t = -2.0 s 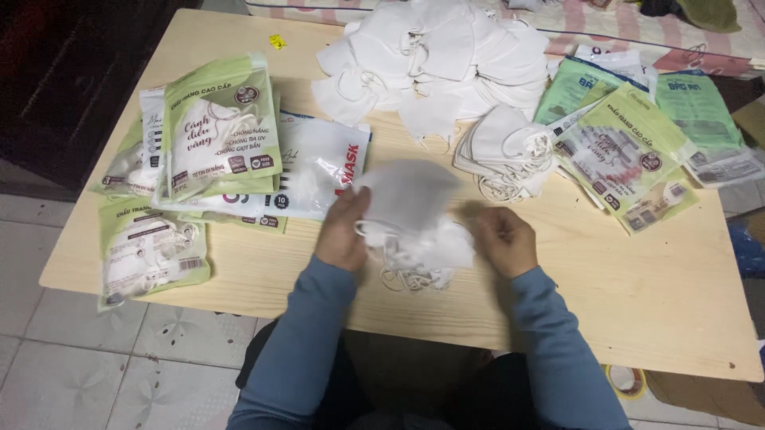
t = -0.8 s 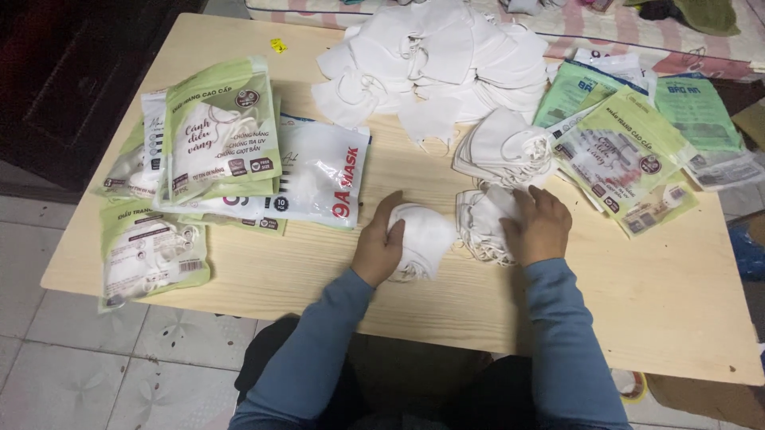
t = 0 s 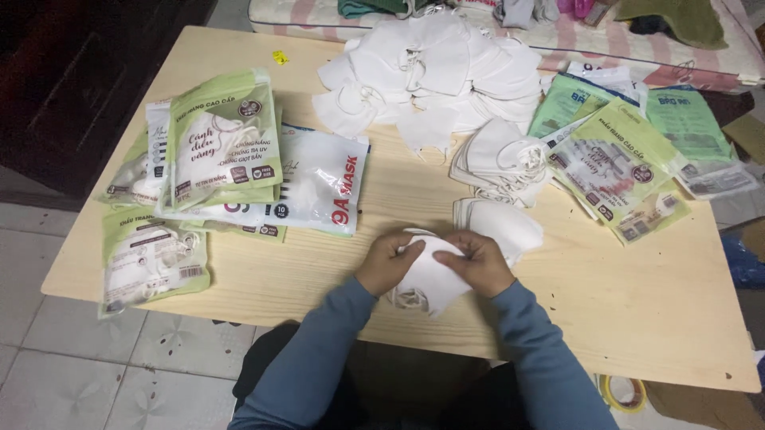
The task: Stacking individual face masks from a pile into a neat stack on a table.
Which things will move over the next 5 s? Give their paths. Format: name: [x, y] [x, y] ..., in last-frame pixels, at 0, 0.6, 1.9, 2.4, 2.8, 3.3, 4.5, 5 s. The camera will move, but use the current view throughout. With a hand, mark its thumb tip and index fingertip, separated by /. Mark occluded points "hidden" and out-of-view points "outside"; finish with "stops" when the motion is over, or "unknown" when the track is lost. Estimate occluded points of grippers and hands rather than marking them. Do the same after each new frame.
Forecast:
stack of white face masks: [426, 275] [428, 272] [429, 271] [429, 255] [431, 258] [432, 262] [427, 265] [431, 260]
white folded face mask: hidden [497, 223] [440, 261] hidden hidden hidden hidden hidden
white folded face mask: hidden hidden hidden [497, 222] [497, 221] [498, 220] [443, 255] hidden
left hand: [426, 238]/[431, 246] [426, 240]/[428, 245] [419, 230]/[431, 242] [402, 220]/[414, 224] [407, 224]/[419, 227] [411, 227]/[421, 224] stops
right hand: [438, 253]/[443, 242] [492, 235]/[523, 205] [456, 243]/[458, 238] [501, 221]/[516, 207] [496, 235]/[524, 205] [493, 234]/[526, 201] [459, 238]/[462, 238] [482, 227]/[482, 222]

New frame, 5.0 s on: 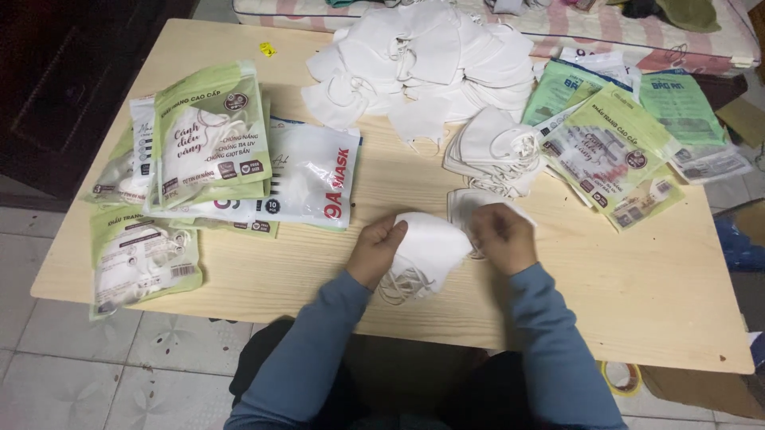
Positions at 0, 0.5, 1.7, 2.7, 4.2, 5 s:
white folded face mask: hidden [490, 212] [488, 213] [438, 246] hidden hidden
left hand: [404, 223]/[413, 215] [408, 226]/[415, 223] [407, 226]/[418, 223] [400, 217]/[412, 210] [412, 238]/[426, 228] [410, 242]/[426, 237]
right hand: [476, 218]/[477, 213] [491, 225]/[520, 194] [498, 222]/[512, 199] [455, 226]/[456, 224] [502, 214]/[506, 202] [511, 213]/[511, 198]

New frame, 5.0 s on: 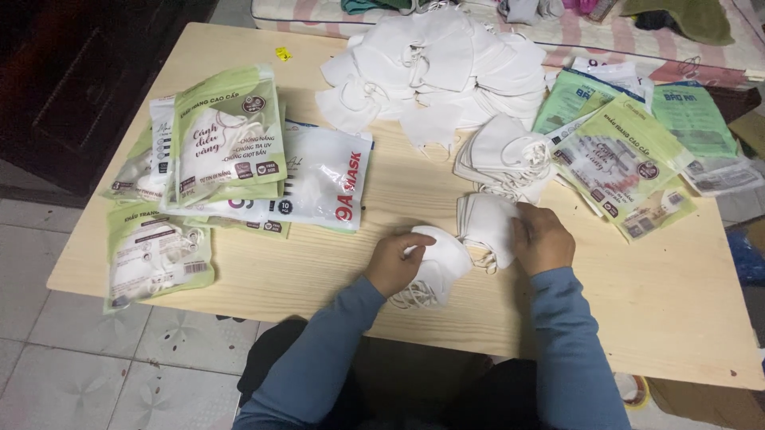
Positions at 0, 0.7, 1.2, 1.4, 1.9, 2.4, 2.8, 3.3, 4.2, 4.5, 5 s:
white folded face mask: hidden hidden hidden hidden hidden [495, 223] [495, 223] [496, 219] [451, 253] [456, 253] [461, 251]
left hand: [419, 246]/[434, 242] [420, 247]/[434, 242] [420, 246]/[436, 243] [420, 246]/[437, 243] [421, 248]/[436, 246] [421, 247]/[435, 243] [420, 246]/[436, 244] [421, 245]/[434, 241] [426, 227]/[434, 240] [421, 219]/[434, 235] [422, 222]/[430, 238]
right hand: [519, 221]/[520, 205] [518, 225]/[520, 220] [515, 227]/[519, 223] [517, 229]/[522, 223] [517, 233]/[524, 219] [516, 234]/[527, 214] [516, 224]/[522, 214] [524, 211]/[529, 204] [467, 237]/[469, 228] [473, 236]/[476, 221] [483, 231]/[487, 217]

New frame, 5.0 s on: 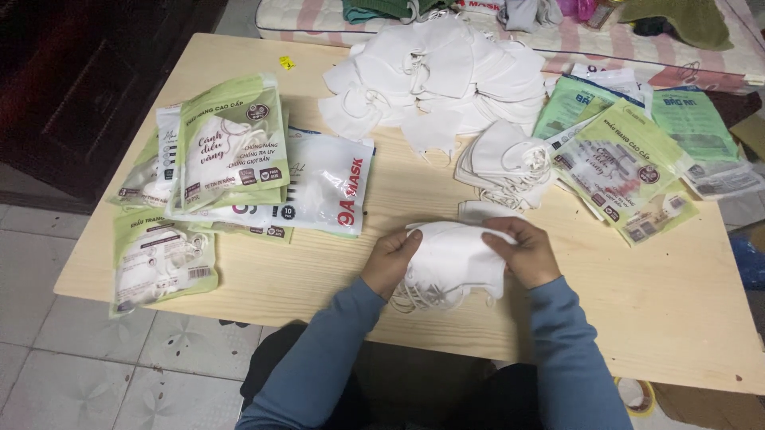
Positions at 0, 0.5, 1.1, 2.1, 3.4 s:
white folded face mask: hidden hidden hidden [492, 222] [462, 243]
left hand: [422, 227]/[430, 243] [420, 223]/[432, 240] [432, 240]/[434, 258] [425, 231]/[433, 226] [412, 223]/[426, 228]
right hand: [484, 236]/[488, 221] [490, 227]/[495, 216] [505, 220]/[515, 214] [511, 223]/[514, 214] [492, 220]/[495, 213]

